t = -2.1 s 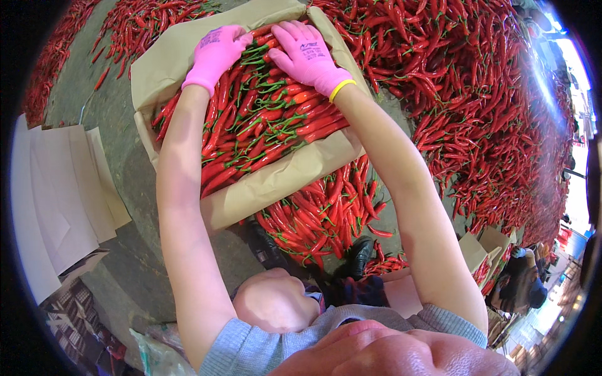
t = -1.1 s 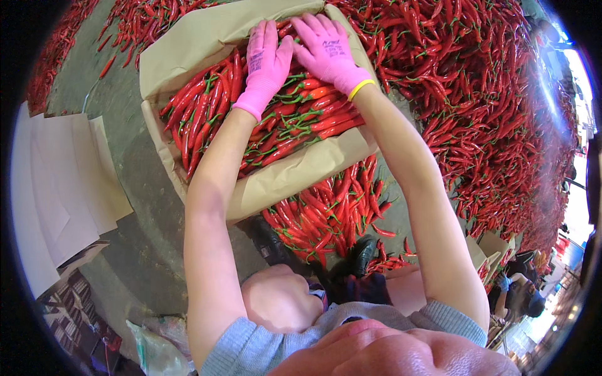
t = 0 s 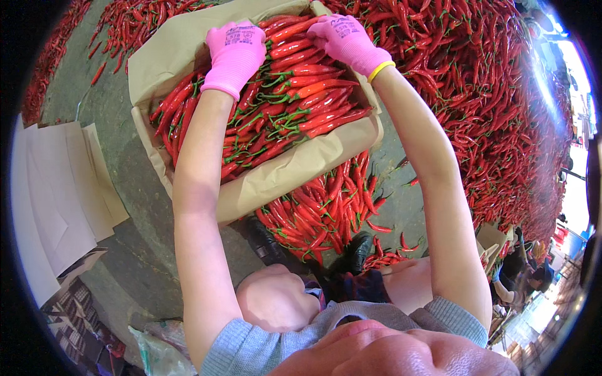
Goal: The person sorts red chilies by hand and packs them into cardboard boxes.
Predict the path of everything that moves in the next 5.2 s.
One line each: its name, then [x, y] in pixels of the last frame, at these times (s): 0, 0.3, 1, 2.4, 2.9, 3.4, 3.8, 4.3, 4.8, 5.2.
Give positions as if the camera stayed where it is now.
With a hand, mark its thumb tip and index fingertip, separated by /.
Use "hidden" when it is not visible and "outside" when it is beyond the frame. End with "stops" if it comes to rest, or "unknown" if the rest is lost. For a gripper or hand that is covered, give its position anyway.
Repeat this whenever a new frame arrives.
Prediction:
orange-red chili: [316, 87] [316, 87] [316, 87] [325, 84] [371, 172] hidden hidden hidden hidden hidden
red chili with green stem: hidden hidden hidden [368, 61] [403, 157] [399, 151] [396, 146] [362, 97] [405, 122] [424, 136]
left hand: [255, 43]/[255, 43] [247, 33]/[236, 24] [224, 61]/[211, 47] [304, 102]/[303, 75] [356, 177]/[368, 162] [314, 97]/[304, 92] [285, 130]/[274, 122] [287, 109]/[289, 91] [285, 80]/[277, 76] [295, 80]/[282, 77]
right hand: [317, 40]/[312, 33] [326, 20]/[316, 9] [320, 82]/[304, 56] [354, 75]/[349, 71] [392, 174]/[384, 167] [403, 267]/[406, 262] [383, 144]/[383, 131] [350, 97]/[347, 85] [335, 99]/[326, 88] [416, 146]/[416, 124]

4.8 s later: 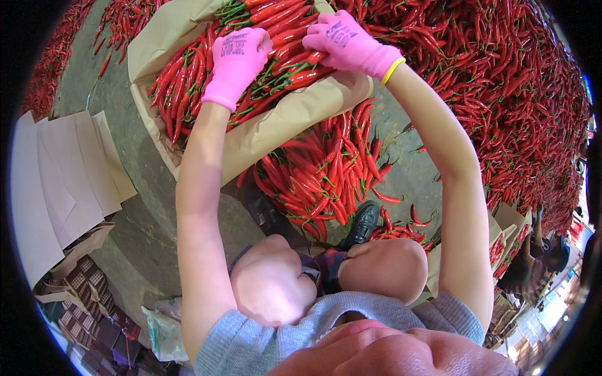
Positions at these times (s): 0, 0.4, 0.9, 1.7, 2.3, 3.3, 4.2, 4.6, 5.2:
red chili with green stem: [396, 71] [424, 90] [407, 150] [407, 150] [407, 150] [407, 150] hidden hidden hidden
small bunch of red chilies: hidden hidden hidden hidden hidden hidden [421, 129] [375, 197] [359, 191]
left hand: [268, 42]/[262, 40] [278, 40]/[265, 40] [293, 68]/[287, 61] [261, 52]/[257, 46] [253, 52]/[248, 46] [283, 88]/[285, 76] [353, 131]/[353, 118] [371, 160]/[381, 158] [349, 166]/[356, 159]
right hand: [321, 55]/[310, 45] [418, 104]/[416, 81] [393, 105]/[389, 79] [330, 21]/[328, 14] [320, 20]/[312, 16] [360, 51]/[358, 46] [422, 139]/[428, 138] [382, 204]/[383, 192] [368, 194]/[361, 180]

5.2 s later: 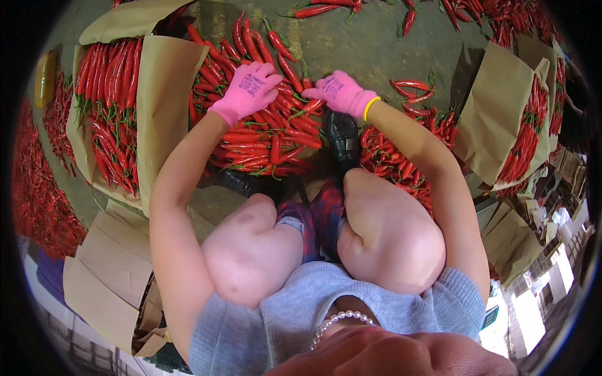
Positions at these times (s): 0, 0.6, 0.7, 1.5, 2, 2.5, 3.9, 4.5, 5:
bunch of long red chilies: hidden [241, 26] [237, 20] [257, 33] [231, 30] [236, 50] [277, 42] [228, 83] [123, 68]
small bunch of red chilies: [314, 103] [296, 80] [285, 79] [342, 98] [294, 73] [335, 79] [330, 79] [302, 53] [288, 75]
red chili with long green stem: hidden hidden hidden hidden hidden hidden hidden [288, 54] [275, 77]
left hand: [274, 91]/[278, 78] [247, 32]/[232, 35] [239, 25]/[232, 28] [265, 38]/[249, 36] [229, 17]/[237, 12] [245, 51]/[250, 45] [282, 52]/[275, 36] [233, 91]/[239, 61] [140, 50]/[107, 44]
right hand: [329, 100]/[309, 91] [308, 80]/[292, 71] [297, 78]/[279, 69] [351, 101]/[341, 86] [308, 79]/[304, 68] [349, 85]/[332, 69] [340, 70]/[329, 65] [303, 68]/[290, 56] [284, 87]/[275, 74]

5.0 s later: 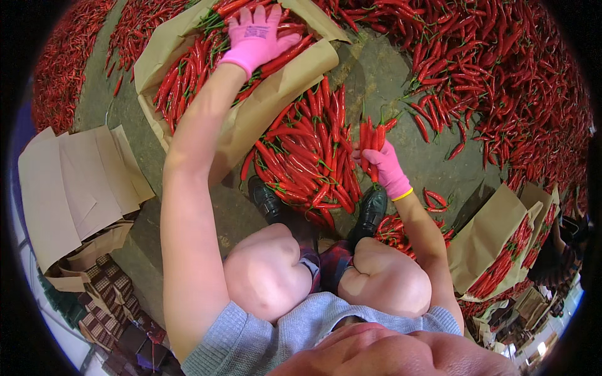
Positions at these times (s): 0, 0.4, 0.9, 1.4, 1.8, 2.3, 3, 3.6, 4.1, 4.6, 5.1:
bunch of long red chilies: [263, 34] [254, 27] stops
small bunch of red chilies: [373, 146] [363, 114] [306, 69] [310, 57] [272, 49] [281, 47] [276, 53] stops
red chili with long green stem: [364, 141] [354, 110] [238, 85] [279, 45] [264, 42] hidden hidden hidden hidden hidden hidden
left hand: [292, 37]/[275, 4] [229, 72]/[225, 51] [245, 90]/[243, 74] [278, 56]/[264, 37] [258, 72]/[242, 49] [273, 69]/[279, 57] [246, 66]/[238, 43] [240, 76]/[230, 60] [230, 77]/[219, 65] [227, 76]/[212, 63] [213, 58]/[203, 50]
right hand: [367, 152]/[362, 139] [366, 122]/[351, 107] [308, 92]/[304, 79] [315, 67]/[315, 58] [308, 39]/[291, 40] [318, 35]/[300, 23] [380, 97]/[376, 81] [326, 46]/[317, 38] [308, 49]/[305, 42] [299, 45]/[292, 32] [283, 39]/[268, 27]

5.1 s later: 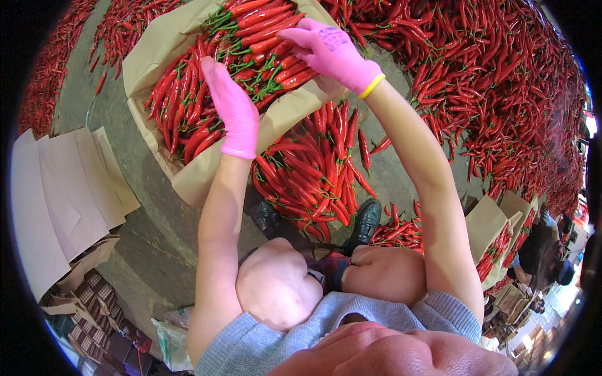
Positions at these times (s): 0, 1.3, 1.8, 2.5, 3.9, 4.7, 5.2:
bunch of long red chilies: hidden hidden hidden hidden hidden [322, 124] [313, 115]
small bunch of red chilies: hidden hidden hidden hidden hidden [416, 163] [429, 133]
left hand: [222, 66]/[208, 55] [237, 55]/[222, 34] [255, 56]/[245, 35] [162, 151]/[145, 145] [358, 177]/[368, 170] [333, 133]/[330, 126] [325, 127]/[321, 116]
right hand: [299, 52]/[285, 37] [316, 27]/[304, 15] [307, 25]/[302, 20] [340, 31]/[339, 20] [408, 234]/[412, 217] [414, 157]/[416, 155] [429, 142]/[430, 136]

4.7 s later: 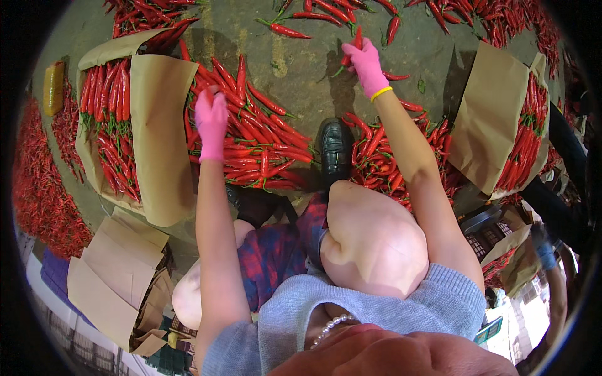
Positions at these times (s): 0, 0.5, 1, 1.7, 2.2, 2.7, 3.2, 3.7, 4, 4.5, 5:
bunch of long red chilies: [209, 95] [199, 93] [217, 68] [212, 65] [202, 111] [212, 133] [230, 59] [216, 64] [195, 60] [264, 52] [207, 57]
small bunch of red chilies: [354, 49] [348, 6] [348, 61] [315, 39] [285, 111] [273, 100] [294, 96] [296, 81] [306, 80] [303, 75] [277, 95]
left hand: [223, 94]/[220, 88] [216, 93]/[211, 85] [229, 73]/[227, 70] [217, 57]/[213, 55] [196, 102]/[196, 92] [206, 118]/[209, 114] [240, 64]/[240, 64] [228, 68]/[223, 66] [211, 63]/[208, 61] [266, 65]/[260, 58] [204, 69]/[204, 48]
right hand: [344, 44]/[350, 39] [355, 17]/[354, 9] [342, 72]/[335, 62] [325, 45]/[323, 35] [299, 113]/[292, 103] [286, 100]/[276, 93] [306, 95]/[304, 88] [304, 96]/[292, 76] [318, 86]/[310, 73] [313, 83]/[307, 66] [292, 84]/[285, 78]

